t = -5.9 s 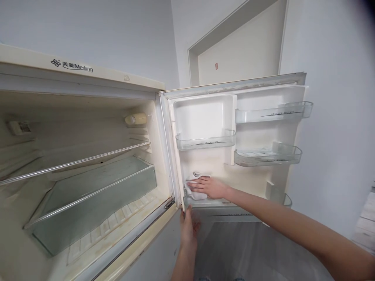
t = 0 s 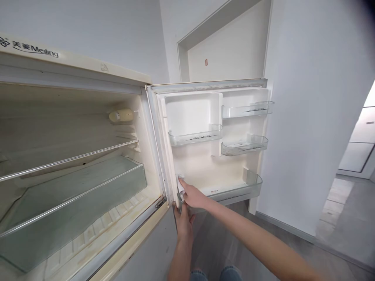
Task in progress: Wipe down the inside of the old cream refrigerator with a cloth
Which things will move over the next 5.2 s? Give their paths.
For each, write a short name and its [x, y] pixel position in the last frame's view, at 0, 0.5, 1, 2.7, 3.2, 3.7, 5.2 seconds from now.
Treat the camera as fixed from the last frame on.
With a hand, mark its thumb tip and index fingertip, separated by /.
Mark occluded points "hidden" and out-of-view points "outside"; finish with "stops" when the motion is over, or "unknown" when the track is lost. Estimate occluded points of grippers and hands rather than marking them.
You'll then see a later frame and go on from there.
light grey cleaning cloth: [181, 187] [195, 184] [191, 189] [224, 190] [233, 184] [243, 177] [212, 201]
right hand: [184, 195]/[178, 177] [202, 186]/[193, 185] [195, 183]/[192, 185] [233, 191]/[225, 192] unknown

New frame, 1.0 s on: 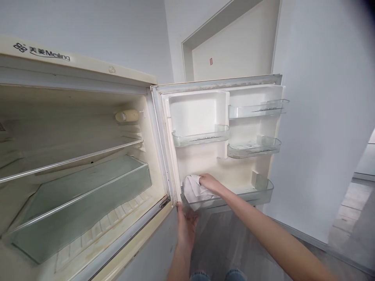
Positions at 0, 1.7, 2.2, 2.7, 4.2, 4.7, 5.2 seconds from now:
light grey cleaning cloth: [195, 190] [229, 192] [239, 185] [249, 178] [216, 202] [252, 189] [303, 179]
left hand: [178, 204]/[183, 200] [183, 204]/[189, 201] [184, 203]/[189, 200] [184, 204]/[191, 203] [184, 203]/[188, 200] [184, 204]/[187, 200] [179, 201]/[185, 198]
right hand: [199, 183]/[196, 186] [239, 192]/[230, 194] unknown

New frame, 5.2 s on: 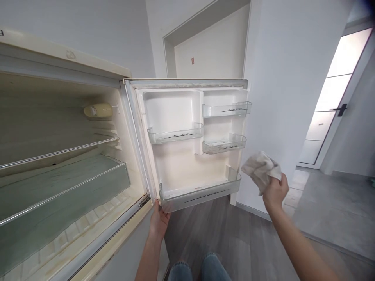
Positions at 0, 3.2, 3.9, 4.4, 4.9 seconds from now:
light grey cleaning cloth: [261, 169] [224, 188] [189, 207] [170, 220] [165, 243]
right hand: [273, 174]/[270, 170] [230, 181]/[226, 182] [196, 196]/[192, 197] [177, 207]/[171, 206] [177, 215]/[166, 220]

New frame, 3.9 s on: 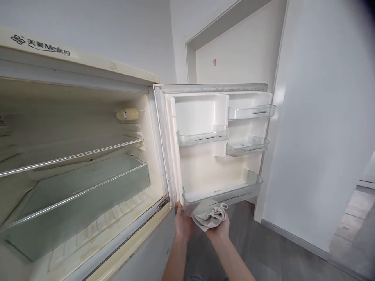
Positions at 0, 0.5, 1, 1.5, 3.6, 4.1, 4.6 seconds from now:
light grey cleaning cloth: [210, 217] [190, 228] [185, 253] [195, 254] hidden hidden [184, 232]
right hand: [218, 206]/[214, 207] [197, 215]/[191, 213] [199, 225]/[187, 228] [197, 234]/[206, 215] [218, 207]/[213, 195] [218, 208]/[213, 195] [224, 212]/[220, 198]

